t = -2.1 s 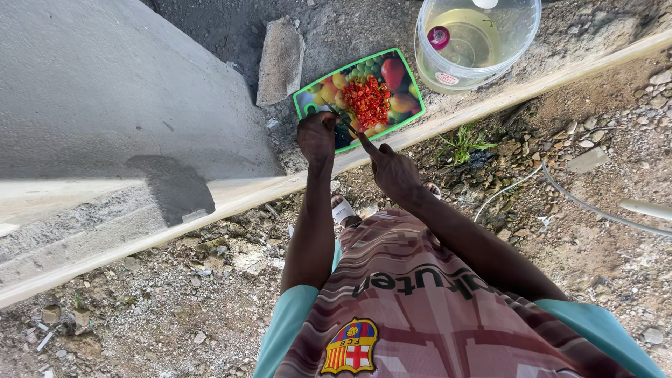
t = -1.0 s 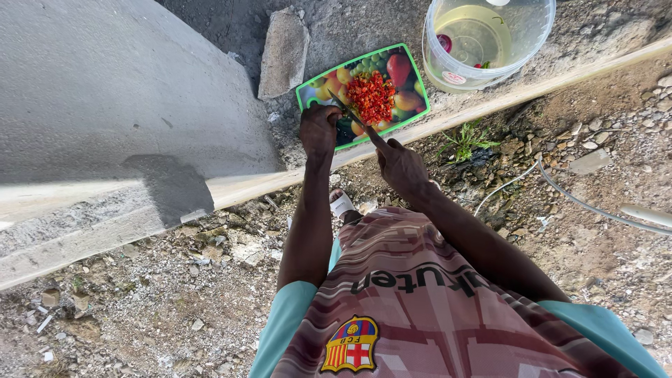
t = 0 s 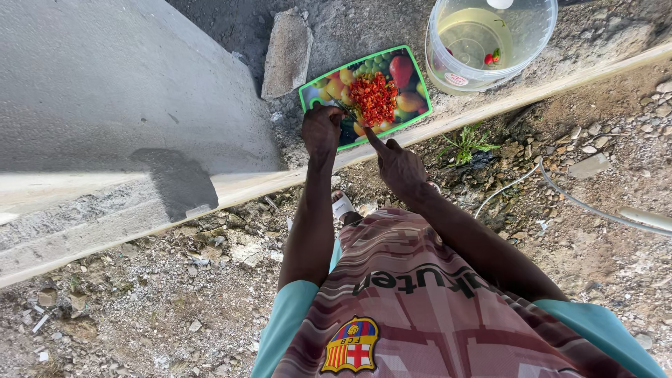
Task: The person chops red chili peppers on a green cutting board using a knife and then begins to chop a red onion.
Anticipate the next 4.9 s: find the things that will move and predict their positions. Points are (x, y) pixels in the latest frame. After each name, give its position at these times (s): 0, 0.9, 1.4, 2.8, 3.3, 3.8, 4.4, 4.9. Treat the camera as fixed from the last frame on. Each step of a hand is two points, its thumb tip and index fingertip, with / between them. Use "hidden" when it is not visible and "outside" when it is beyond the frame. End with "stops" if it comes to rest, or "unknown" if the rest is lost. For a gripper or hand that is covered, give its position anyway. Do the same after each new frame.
kitchen knife: (361, 122) (356, 121) (361, 121) (430, 140) (433, 135) (434, 127) (434, 137) (433, 138)
red chili pepper: (489, 59) (489, 59) (489, 59) hidden (537, 38) (620, 17) (606, 35) (595, 49)
small green chili pepper: (496, 53) (496, 53) (496, 53) hidden hidden (569, 15) hidden hidden
left hand: (339, 115)/(340, 113) (343, 115)/(340, 113) (334, 133)/(335, 130) (450, 60)/(449, 60) (469, 60)/(472, 61) (497, 43)/(510, 28) (498, 46)/(503, 43) (501, 43)/(507, 41)
right hand: (378, 156)/(368, 125) (373, 153)/(369, 124) (379, 156)/(374, 126) (422, 156)/(429, 126) (430, 155)/(441, 117) (434, 150)/(448, 113) (432, 158)/(444, 121) (433, 159)/(444, 123)

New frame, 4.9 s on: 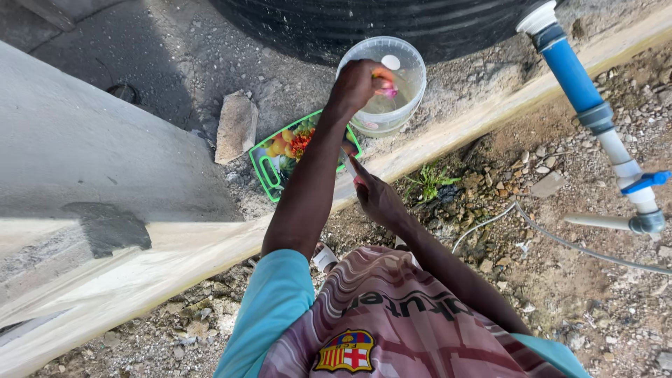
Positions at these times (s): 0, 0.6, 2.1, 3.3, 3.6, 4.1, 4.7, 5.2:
kitchen knife: (352, 168) (351, 166) (306, 173) stops
red chili pepper: (384, 83) (381, 74) (296, 167) stops
left hand: (389, 82)/(394, 80) (383, 73)/(383, 68) (295, 168)/(293, 164) stops
right hand: (358, 186)/(356, 154) (359, 186)/(356, 154) (333, 197)/(317, 173) (330, 196)/(313, 169) (326, 195)/(314, 169) (324, 196)/(313, 169) (329, 196)/(315, 171) (329, 197)/(316, 171)

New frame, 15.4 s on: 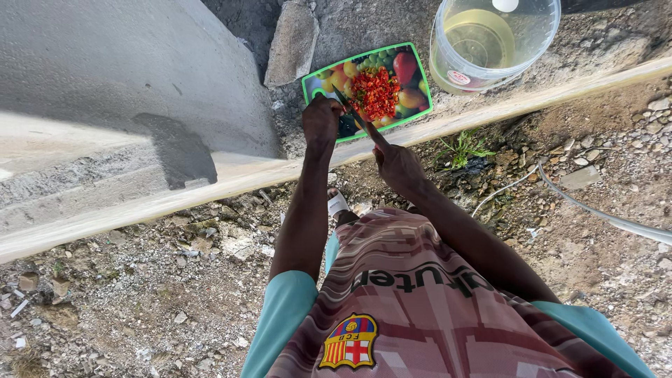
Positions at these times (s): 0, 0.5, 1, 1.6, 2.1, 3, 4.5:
left hand: (340, 110)/(340, 110) (341, 110)/(340, 106) (337, 110)/(336, 109) (338, 107)/(336, 109) (342, 110)/(337, 110) (302, 180)/(299, 178) (328, 146)/(334, 138)

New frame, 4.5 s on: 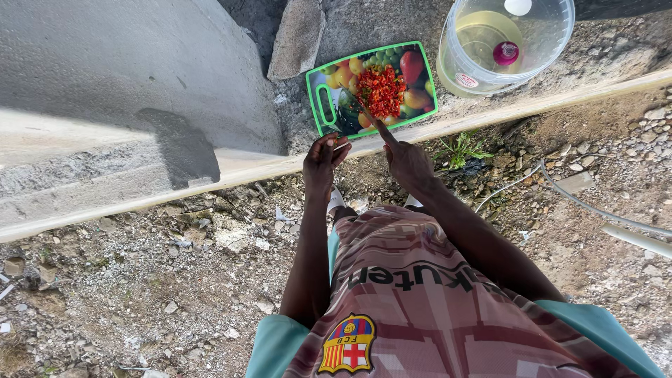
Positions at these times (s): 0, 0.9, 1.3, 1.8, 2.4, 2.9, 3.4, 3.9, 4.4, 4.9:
small green chili pepper: hidden (329, 108) (342, 109) stops
left hand: (329, 142)/(335, 135) (332, 109)/(327, 104) (341, 109)/(340, 103) (345, 108)/(342, 105) stops

